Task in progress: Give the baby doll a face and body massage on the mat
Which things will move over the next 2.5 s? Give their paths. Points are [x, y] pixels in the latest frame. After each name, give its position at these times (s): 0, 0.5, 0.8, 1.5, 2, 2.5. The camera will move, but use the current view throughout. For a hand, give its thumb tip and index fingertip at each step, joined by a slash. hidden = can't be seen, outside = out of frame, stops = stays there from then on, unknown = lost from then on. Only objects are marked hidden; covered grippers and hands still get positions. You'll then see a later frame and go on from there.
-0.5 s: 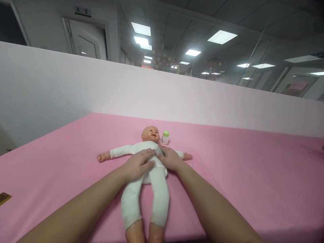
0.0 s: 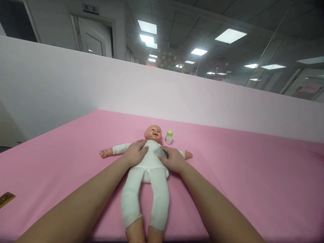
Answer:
right hand: [161, 156]/[159, 148] [147, 182]/[139, 181] [150, 161]/[146, 153] [157, 151]/[159, 144] [160, 150]/[159, 147] unknown

